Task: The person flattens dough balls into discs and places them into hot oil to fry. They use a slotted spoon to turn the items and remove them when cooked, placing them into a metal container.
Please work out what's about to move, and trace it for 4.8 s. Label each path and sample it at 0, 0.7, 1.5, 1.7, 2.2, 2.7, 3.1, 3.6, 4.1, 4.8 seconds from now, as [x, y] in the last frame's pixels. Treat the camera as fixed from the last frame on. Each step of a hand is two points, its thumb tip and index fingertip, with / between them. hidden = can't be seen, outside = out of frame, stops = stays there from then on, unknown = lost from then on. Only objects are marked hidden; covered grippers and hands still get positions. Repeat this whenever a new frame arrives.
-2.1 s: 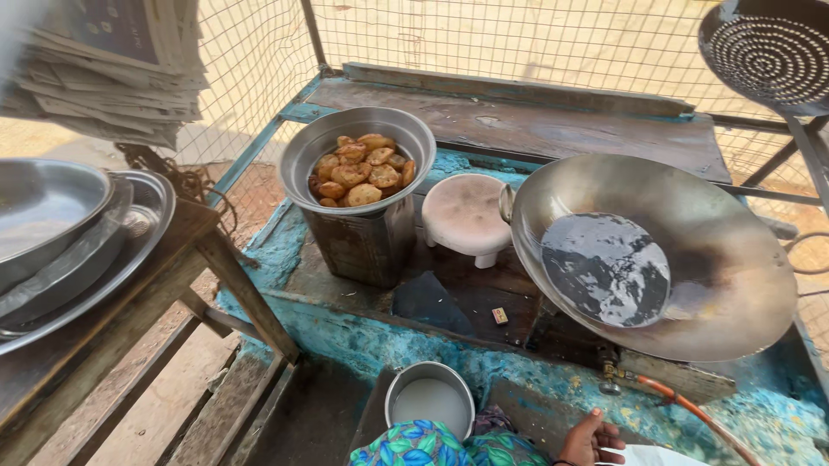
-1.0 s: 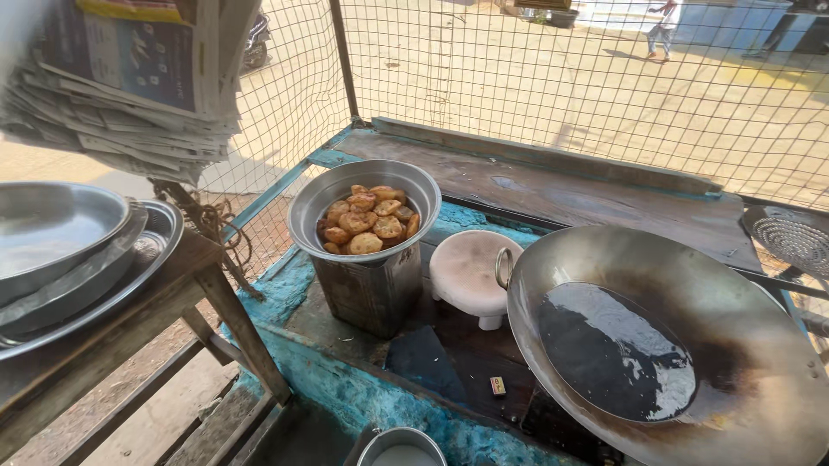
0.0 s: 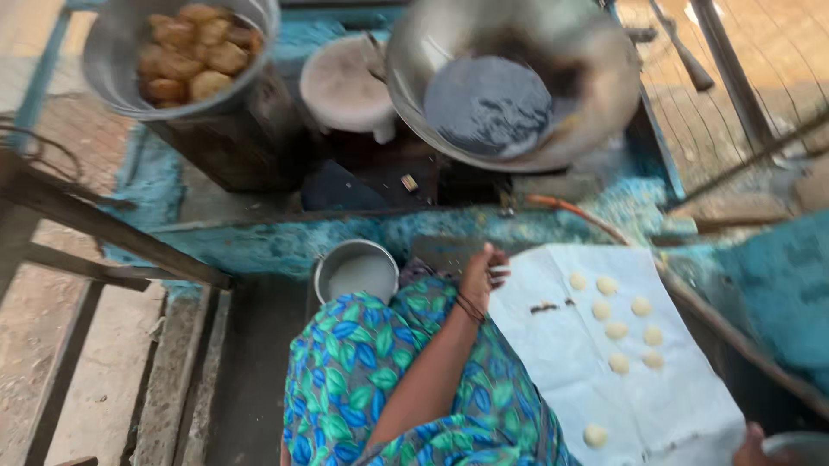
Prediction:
small round dough piece: [601, 311] [601, 311] [601, 311] [593, 314] [579, 321] [553, 296] [572, 330] [565, 328] stops

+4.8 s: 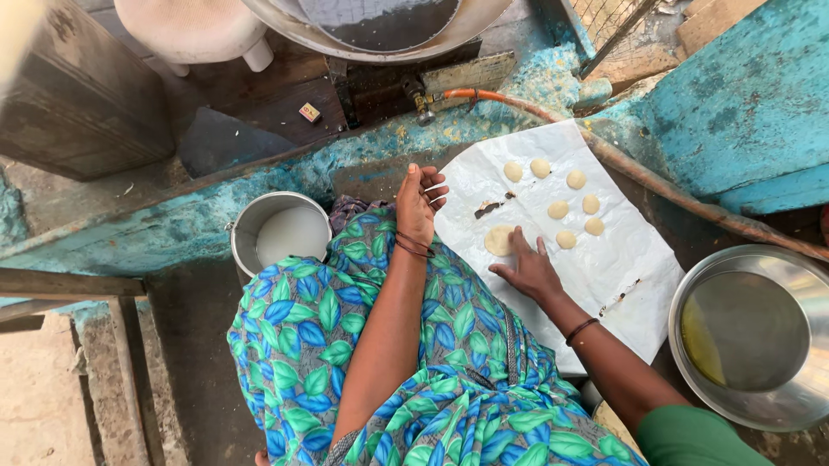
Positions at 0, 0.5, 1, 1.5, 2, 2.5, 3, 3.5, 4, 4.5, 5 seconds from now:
small round dough piece: [587, 297] [587, 297] [587, 297] [587, 297] [587, 297] [552, 272] [556, 275] [548, 276] [551, 273] [556, 270] [542, 275]
right hand: [489, 272]/[517, 230] [485, 282]/[499, 246] [662, 289]/[712, 290] [541, 294]/[554, 269] [559, 278]/[566, 255] [550, 272]/[556, 255] [570, 301]/[585, 281] [529, 294]/[562, 262] [520, 306]/[547, 268] [518, 297]/[550, 255] [530, 289]/[558, 259]

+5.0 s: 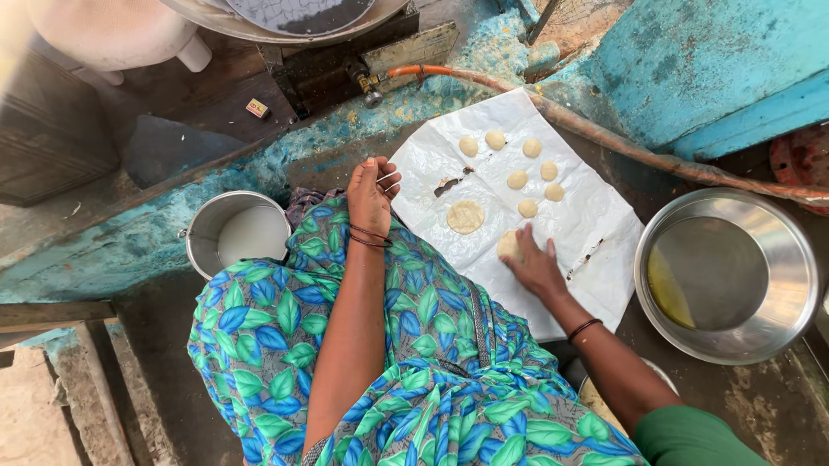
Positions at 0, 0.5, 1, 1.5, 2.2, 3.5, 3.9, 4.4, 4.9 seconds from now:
small round dough piece: [469, 146] [469, 146] [469, 146] [472, 145] [426, 161] stops
left hand: [370, 162]/[382, 162] [370, 162]/[383, 162] [377, 162]/[388, 163] [377, 165]/[388, 165] [392, 156]/[401, 162] [385, 155]/[400, 164] stops
right hand: [500, 262]/[524, 228] [501, 292]/[523, 248] [648, 242]/[695, 240] [455, 169]/[478, 135] [445, 176]/[446, 144] [411, 203]/[424, 162] [413, 188]/[428, 152] [418, 189]/[442, 150] [414, 211]/[425, 169]

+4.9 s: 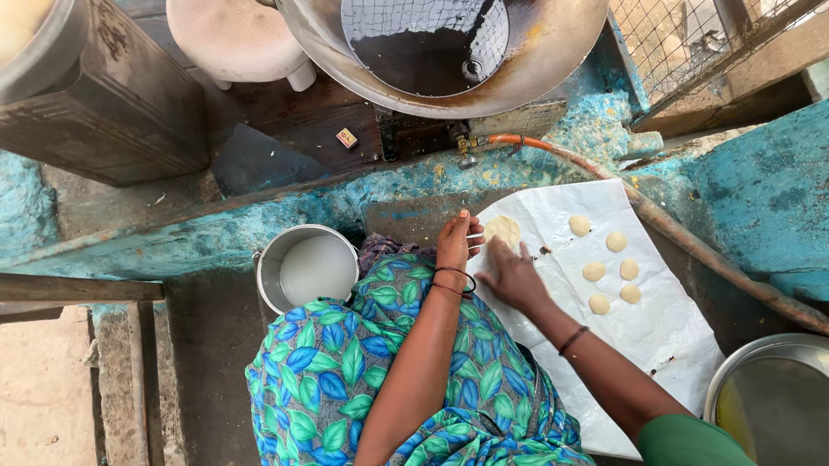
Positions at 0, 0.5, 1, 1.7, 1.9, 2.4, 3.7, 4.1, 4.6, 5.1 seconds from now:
small round dough piece: [531, 305] [531, 305] [531, 305] [531, 305] [531, 305] [533, 312] [436, 50] [430, 6] stops
small round dough piece: [501, 233] [495, 244] [492, 248] [429, 75] [396, 80] stops
right hand: [477, 273]/[498, 233] [507, 226]/[507, 227] [495, 247]/[498, 242] [427, 38]/[438, 54] [501, 106]/[495, 104] [539, 299]/[543, 296] [434, 12]/[447, 13] [554, 234]/[549, 224] [574, 339]/[583, 326] [570, 342]/[581, 329]

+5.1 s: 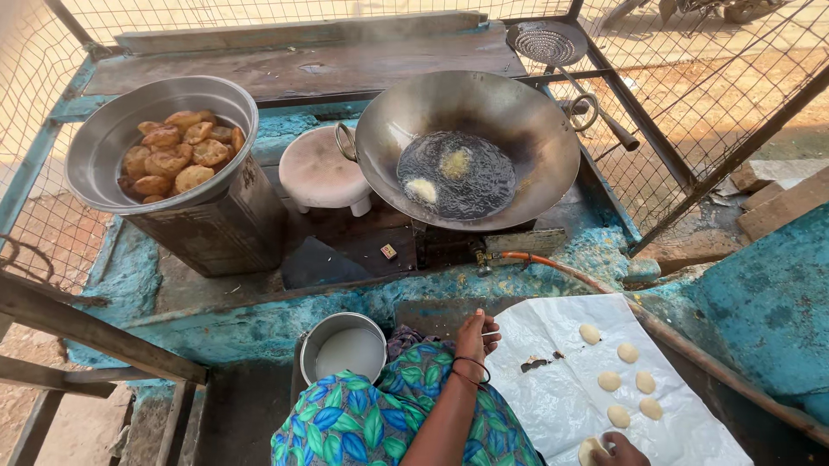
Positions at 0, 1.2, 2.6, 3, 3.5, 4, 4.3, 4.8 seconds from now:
long-handled slotted metal spoon: [554, 60] [554, 60] [567, 72] [537, 128] [487, 132] [506, 156] [500, 169] [485, 156]
small round dough piece: [591, 452] [479, 180] stops
left hand: [479, 310]/[489, 320] [489, 309]/[497, 322] [473, 310]/[484, 319] [467, 323]/[485, 333] stops
right hand: [586, 443]/[598, 432] [513, 143]/[518, 141] [607, 295]/[598, 297] [579, 305]/[585, 307] [539, 288]/[546, 288] [566, 329]/[574, 329] [575, 347]/[584, 346] [590, 374]/[595, 368]

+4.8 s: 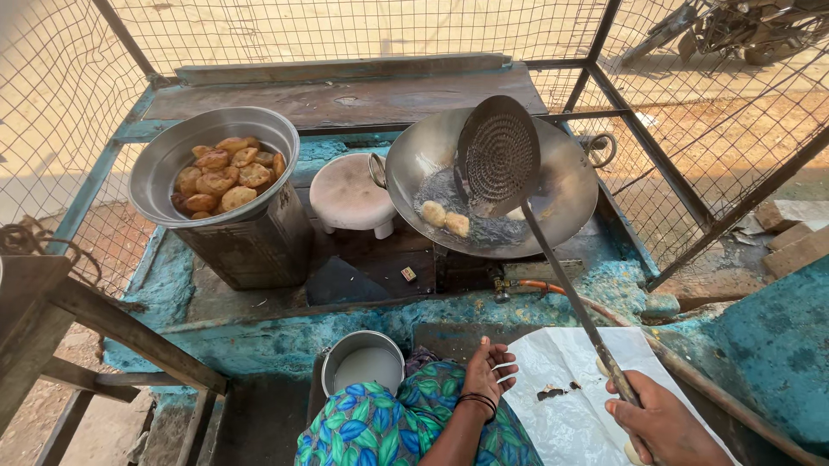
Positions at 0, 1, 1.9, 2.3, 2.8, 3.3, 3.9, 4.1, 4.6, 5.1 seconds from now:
long-handled slotted metal spoon: [509, 184] [561, 192] [547, 176] [536, 184] [523, 165] [498, 153] [518, 209] [505, 210] [498, 193] [497, 181]
small round dough piece: [433, 212] [433, 212] [433, 212] [433, 212] [433, 212] [433, 212] [433, 212] [442, 198] [438, 166] [453, 186]
small round dough piece: [504, 206] [504, 206] [504, 206] [504, 206] [504, 206] [504, 206] [504, 206] [447, 214] [441, 186] [461, 201]
small round dough piece: [456, 224] [456, 224] [456, 224] [456, 224] [456, 224] [456, 224] [456, 224] [457, 223] [447, 195] [470, 212]
right hand: [608, 401]/[613, 395] [605, 366]/[609, 371] [593, 355]/[599, 358] [583, 349]/[586, 351] [572, 329]/[577, 331] [560, 320]/[562, 320] [611, 378]/[614, 376] [605, 364]/[600, 365] [575, 357]/[568, 352] [581, 372]/[590, 360]

